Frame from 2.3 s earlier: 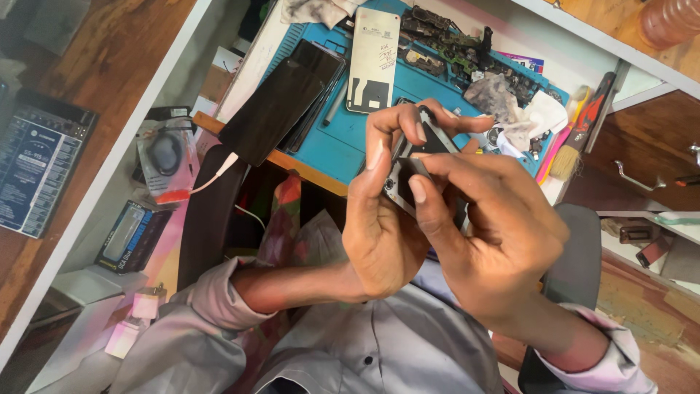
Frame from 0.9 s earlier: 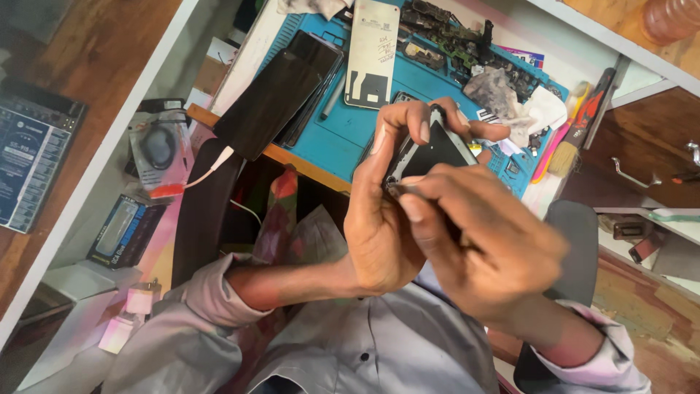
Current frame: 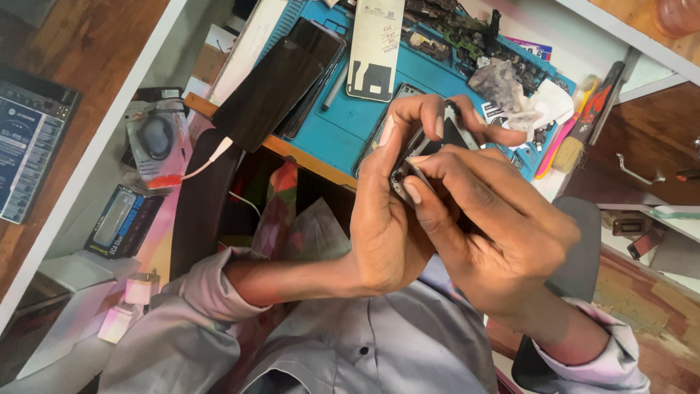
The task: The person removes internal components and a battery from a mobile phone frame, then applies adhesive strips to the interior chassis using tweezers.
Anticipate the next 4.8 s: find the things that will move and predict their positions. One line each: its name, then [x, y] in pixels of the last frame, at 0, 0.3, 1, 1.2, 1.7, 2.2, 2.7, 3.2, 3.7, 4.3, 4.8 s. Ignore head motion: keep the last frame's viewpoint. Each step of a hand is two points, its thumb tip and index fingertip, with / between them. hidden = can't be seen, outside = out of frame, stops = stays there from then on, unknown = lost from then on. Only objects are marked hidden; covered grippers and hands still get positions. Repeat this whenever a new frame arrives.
silver and black phone frame: [437, 151] [438, 151] [435, 151] [437, 151] [437, 154] [432, 156] [432, 154] [436, 162] [431, 155] [427, 156] [425, 161]
small metal scraper blade: [416, 170] [426, 169] [427, 164] [431, 161] [412, 174] [423, 163] [420, 167] [413, 169] [406, 172] [396, 180] [405, 172]
left hand: [389, 125]/[432, 161] [397, 124]/[433, 162] [394, 129]/[432, 161] [392, 132]/[431, 160] [396, 133]/[430, 168] [395, 133]/[424, 167] [398, 134]/[425, 166] [393, 139]/[421, 169] [393, 137]/[420, 157] stops
right hand: [419, 180]/[436, 153] [428, 178]/[448, 153] [428, 170]/[447, 152] [431, 172]/[449, 154] [417, 186]/[435, 163] [423, 170]/[444, 145] [422, 174]/[442, 152] [402, 197]/[416, 173] [408, 184]/[426, 161] [406, 189]/[419, 166] [396, 203]/[401, 177]

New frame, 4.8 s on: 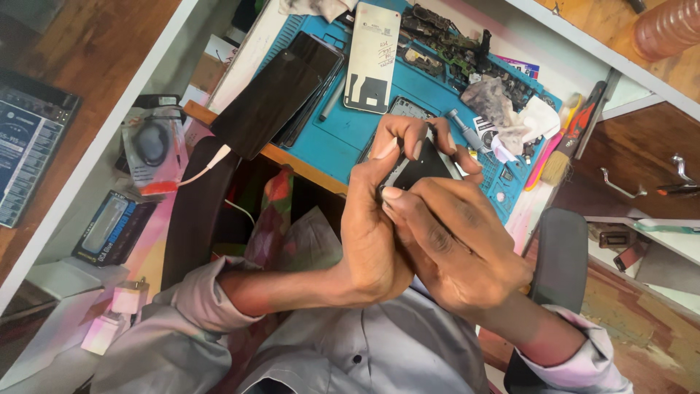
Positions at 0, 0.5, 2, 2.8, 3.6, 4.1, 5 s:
silver and black phone frame: [422, 169] [416, 167] [423, 168] [424, 164] [425, 165] [423, 164] [435, 237]
small metal scraper blade: [403, 179] [412, 171] hidden [406, 178] [415, 174] [399, 185] [446, 163]
left hand: [389, 147]/[414, 167] [384, 145]/[412, 158] [396, 144]/[417, 165] [399, 143]/[421, 161] [398, 140]/[418, 160] [397, 140]/[418, 158] [413, 110]/[498, 153]
right hand: [394, 208]/[400, 183] [414, 180]/[428, 161] [404, 195]/[411, 175] [414, 187]/[426, 169] [417, 182]/[433, 161] [405, 199]/[417, 177] [448, 174]/[464, 154]

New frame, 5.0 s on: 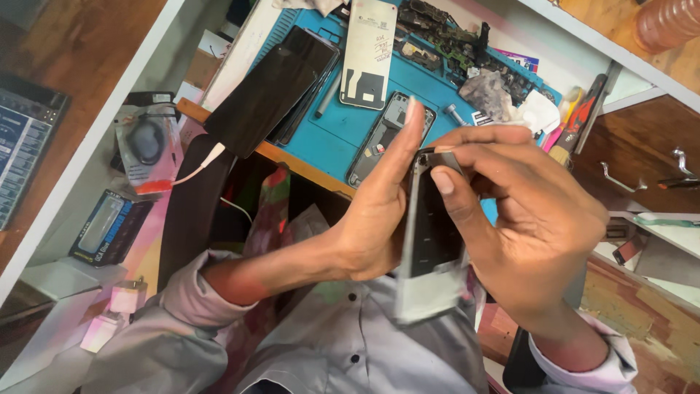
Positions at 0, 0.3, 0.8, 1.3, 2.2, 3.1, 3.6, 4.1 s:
silver and black phone frame: [433, 235] [421, 242] [418, 243] [412, 242] [411, 240] [407, 211] [418, 221] [420, 223]
small metal scraper blade: [444, 160] [436, 158] [430, 161] [416, 170] [399, 180] [422, 167] [446, 132] [443, 136]
left hand: [410, 105]/[497, 149] [394, 112]/[475, 163] [407, 111]/[466, 161] [417, 108]/[440, 182] [402, 109]/[467, 159] [380, 91]/[440, 115] [405, 120]/[460, 145] [409, 129]/[459, 139]
right hand: [447, 171]/[463, 150] [439, 169]/[451, 147] [430, 166]/[443, 146] [414, 181]/[426, 158] [402, 186]/[411, 164] [428, 176]/[439, 154] [447, 141]/[465, 121] [448, 145]/[467, 128]

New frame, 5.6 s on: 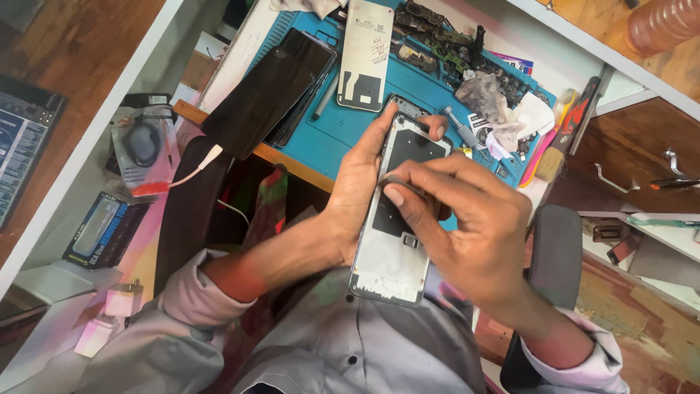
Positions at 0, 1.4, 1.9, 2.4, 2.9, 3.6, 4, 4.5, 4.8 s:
silver and black phone frame: [402, 210] [391, 194] [386, 185] [412, 225] [413, 228] [407, 223] [400, 204] stops
small metal scraper blade: [389, 182] [366, 239] [360, 251] [430, 148] [439, 137] [408, 169] [375, 209] [391, 197] [395, 193]
left hand: [393, 101]/[432, 141] [358, 91]/[399, 121] [356, 86]/[399, 112] [414, 115]/[489, 130] [413, 120]/[465, 173] [397, 117]/[473, 139] [384, 100]/[412, 140] [383, 91]/[426, 133] [389, 98]/[429, 138]
right hand: [395, 191]/[402, 166] [376, 246]/[374, 219] [373, 257]/[368, 233] [433, 167]/[435, 136] [445, 154]/[450, 127] [408, 184]/[414, 158] [380, 223]/[384, 196] [397, 209]/[398, 187] [408, 203]/[402, 181]

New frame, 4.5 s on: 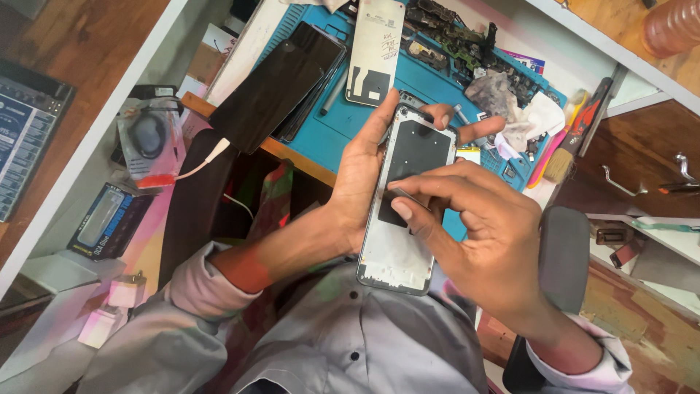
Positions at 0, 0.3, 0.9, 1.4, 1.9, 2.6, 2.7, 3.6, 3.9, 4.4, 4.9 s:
silver and black phone frame: [408, 199] [405, 203] [404, 212] [410, 223] stops
small metal scraper blade: [398, 194] [402, 189] [402, 206] [402, 219] [392, 220] [385, 223] [389, 216] [385, 220] [385, 228] [387, 218] [389, 227]
left hand: [392, 86]/[435, 129] [397, 93]/[437, 135] [396, 97]/[429, 146] [394, 98]/[430, 154] [392, 102]/[426, 157] [386, 106]/[417, 149] [385, 104]/[418, 150] [377, 108]/[408, 147] stops
right hand: [404, 206]/[405, 183] [415, 199]/[410, 177] [421, 240]/[421, 209] [405, 229]/[413, 204] [400, 232]/[407, 206] [394, 234]/[397, 208] [396, 229]/[401, 202] [389, 231]/[393, 202] [389, 235]/[390, 210] [392, 231]/[398, 207] [395, 237]/[397, 214]

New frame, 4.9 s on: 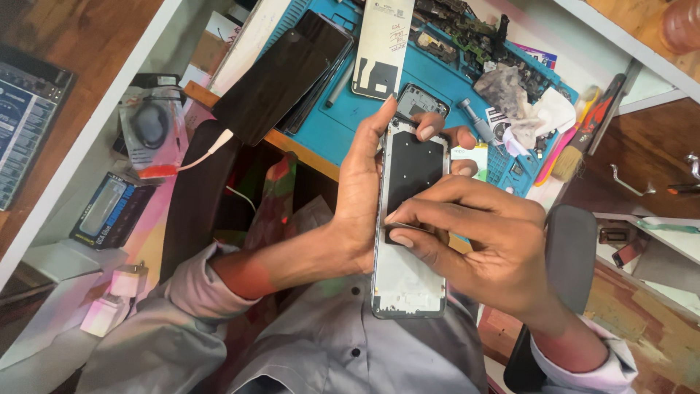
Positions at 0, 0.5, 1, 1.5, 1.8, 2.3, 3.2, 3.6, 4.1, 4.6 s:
silver and black phone frame: [412, 218] [409, 219] [400, 183] [498, 117] [570, 122] [587, 153] [565, 141] [554, 135] [514, 138] [434, 166]
small metal scraper blade: [395, 225] [402, 257] [500, 167] [640, 194] [687, 254] [690, 324] [660, 315] [654, 273] [658, 215] [564, 205]
left hand: [388, 98]/[419, 143] [400, 96]/[427, 147] [345, 52]/[404, 111] [413, 103]/[430, 80] [437, 157]/[462, 123] [461, 185]/[470, 164] [439, 164]/[443, 146] [436, 157]/[434, 131] [377, 87]/[397, 114] [379, 109]/[478, 114]
right hand: [401, 235]/[404, 212] [406, 245]/[411, 227] [460, 188]/[489, 178] [523, 186]/[598, 191] [551, 217]/[636, 234] [559, 246]/[575, 227] [492, 262]/[501, 224] [505, 224]/[660, 231] [532, 200]/[616, 204] [529, 177]/[517, 192]

